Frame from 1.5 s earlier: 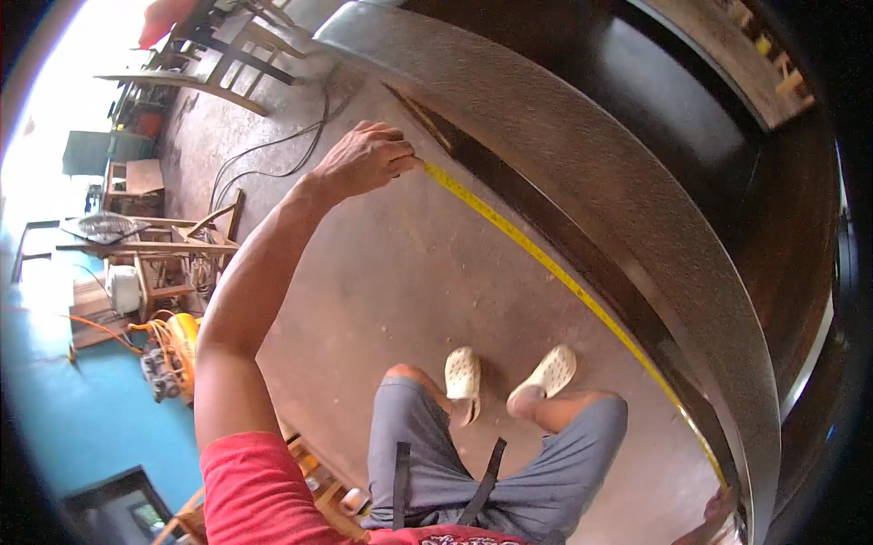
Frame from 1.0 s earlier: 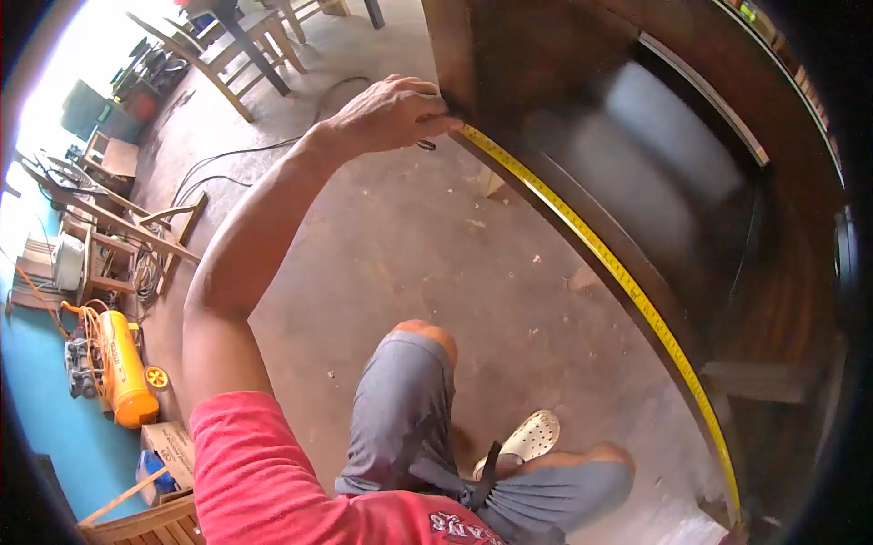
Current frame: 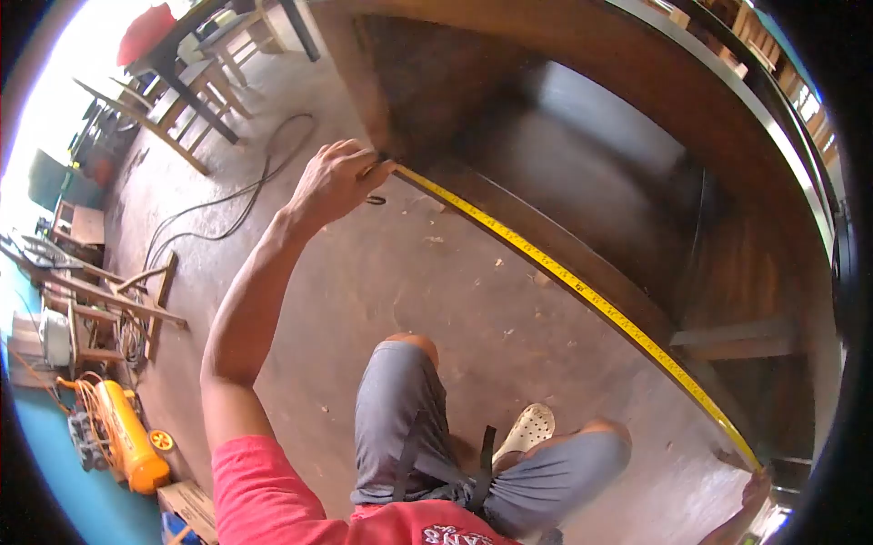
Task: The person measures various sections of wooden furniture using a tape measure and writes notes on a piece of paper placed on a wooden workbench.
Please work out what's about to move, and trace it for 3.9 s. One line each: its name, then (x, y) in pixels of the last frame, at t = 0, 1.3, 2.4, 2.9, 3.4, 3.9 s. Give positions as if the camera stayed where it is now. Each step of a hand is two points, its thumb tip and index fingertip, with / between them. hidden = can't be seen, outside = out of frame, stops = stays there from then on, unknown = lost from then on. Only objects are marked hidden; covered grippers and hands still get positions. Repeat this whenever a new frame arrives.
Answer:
yellow tape measure: (580, 286) (566, 280) (569, 263) (572, 238) (572, 251) (566, 268)
left hand: (390, 168)/(374, 170) (391, 167)/(373, 174) (395, 169)/(375, 176) (399, 170)/(392, 173) (398, 170)/(388, 176) (393, 173)/(386, 178)
right hand: (769, 467)/(763, 470) (774, 467)/(766, 471) (777, 461)/(770, 458) (764, 399)/(752, 402) (748, 390)/(736, 395) (731, 378)/(720, 384)

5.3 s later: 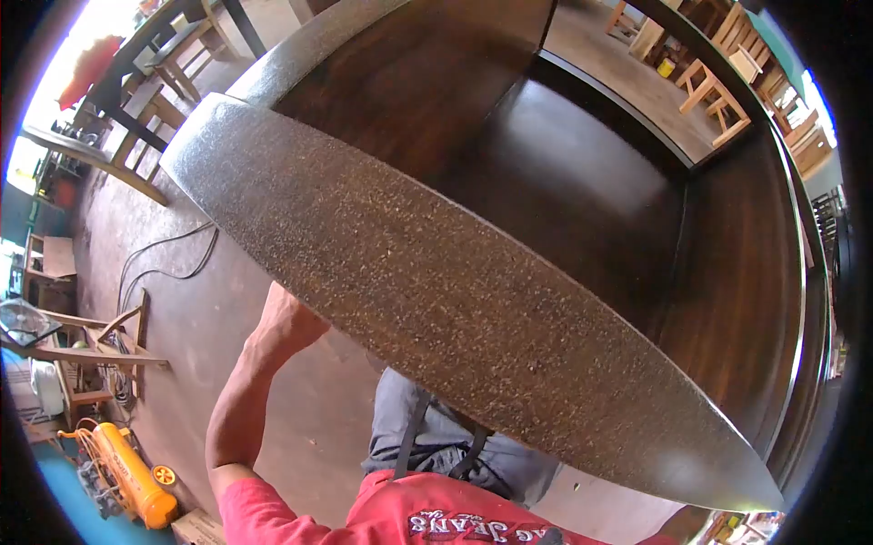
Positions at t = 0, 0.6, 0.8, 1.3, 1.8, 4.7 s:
yellow tape measure: hidden (516, 383) (517, 365) (522, 355) (515, 376) hidden
left hand: (339, 299)/(342, 276) (347, 297)/(349, 280) (352, 291)/(346, 286) (354, 286)/(345, 286) (351, 294)/(344, 289) unknown
right hand: (663, 423)/(653, 424) (668, 416)/(658, 417) (674, 406)/(664, 408) (678, 393)/(668, 396) (686, 419)/(675, 419) unknown

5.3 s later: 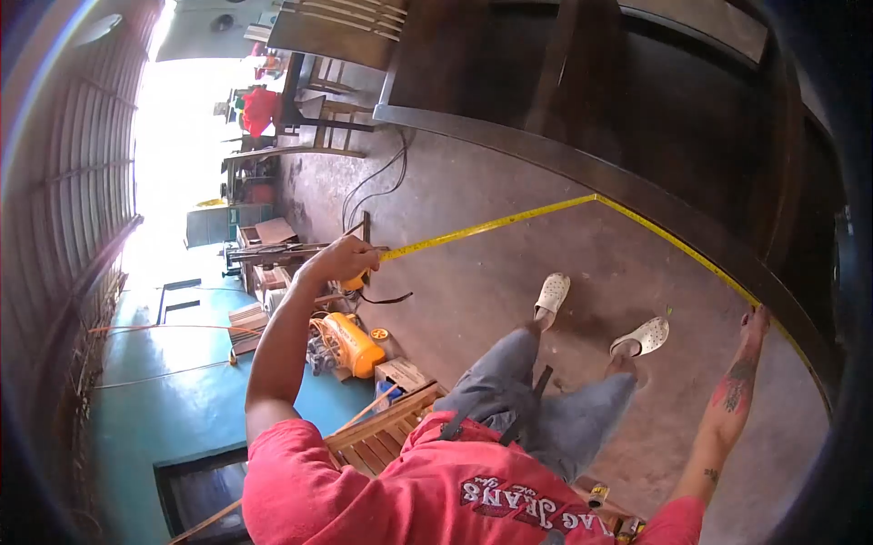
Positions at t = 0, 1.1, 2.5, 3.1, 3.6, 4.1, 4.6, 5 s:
yellow tape measure: (546, 210) (533, 218) (708, 290) (777, 315) (777, 324) (776, 324) (806, 383) (800, 363)
left hand: (380, 256)/(375, 264) (356, 268)/(350, 280) (424, 257)/(412, 263) (689, 269)/(677, 263) (718, 280)/(706, 267) (711, 265)/(698, 274) (719, 278)/(704, 285) (715, 272)/(699, 278)
right hand: (730, 378)/(734, 372) (733, 385)/(743, 374) (753, 300)/(744, 299) (751, 289)/(740, 292) (733, 275)/(720, 276) (787, 333)/(768, 329) unknown

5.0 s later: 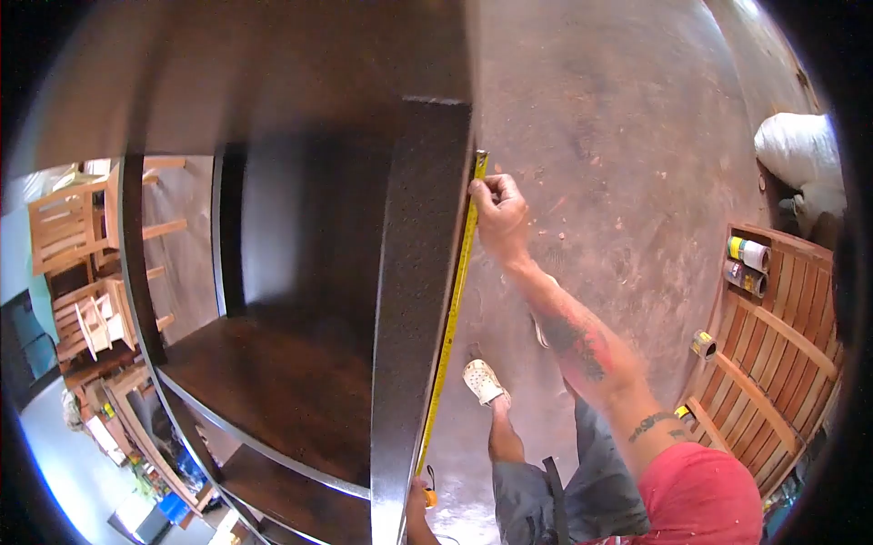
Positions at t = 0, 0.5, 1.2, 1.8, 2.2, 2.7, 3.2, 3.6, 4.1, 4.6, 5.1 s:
yellow tape measure: (450, 327) (443, 321) (450, 329) (541, 381) (731, 376) (831, 229) hidden hidden hidden hidden hidden
left hand: (416, 478)/(426, 485) (412, 476)/(423, 487) (417, 474)/(424, 482) (442, 489)/(446, 494) (494, 483)/(492, 488) (805, 249)/(780, 259) unknown
right hand: (477, 181)/(481, 186) (473, 185)/(473, 193) (477, 178)/(476, 184) (646, 224)/(639, 224) (825, 279)/(819, 282) unknown

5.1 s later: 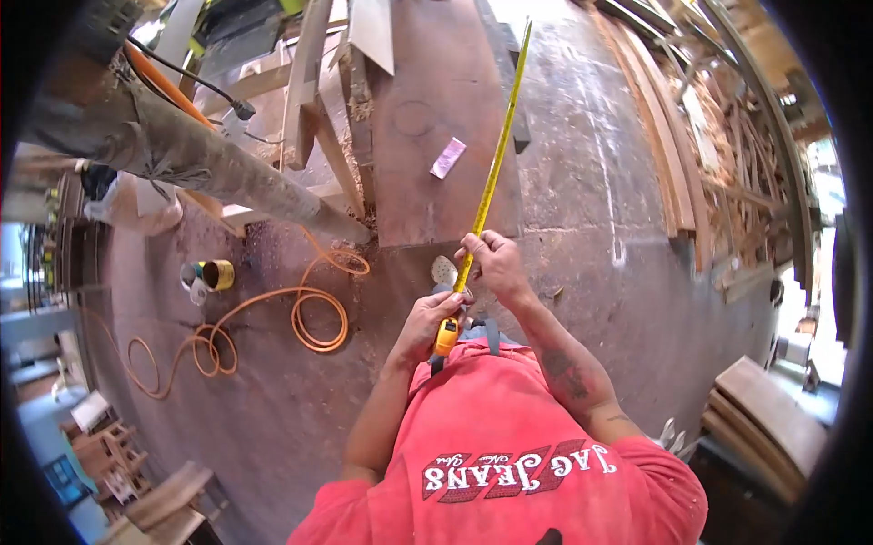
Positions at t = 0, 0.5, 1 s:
yellow tape measure: (486, 202) (479, 168) (509, 127)
left hand: (457, 297)/(469, 302) (406, 376)/(416, 380) (528, 249)/(539, 259)
right hand: (470, 237)/(462, 246) (522, 24)/(519, 29) (494, 49)/(485, 60)

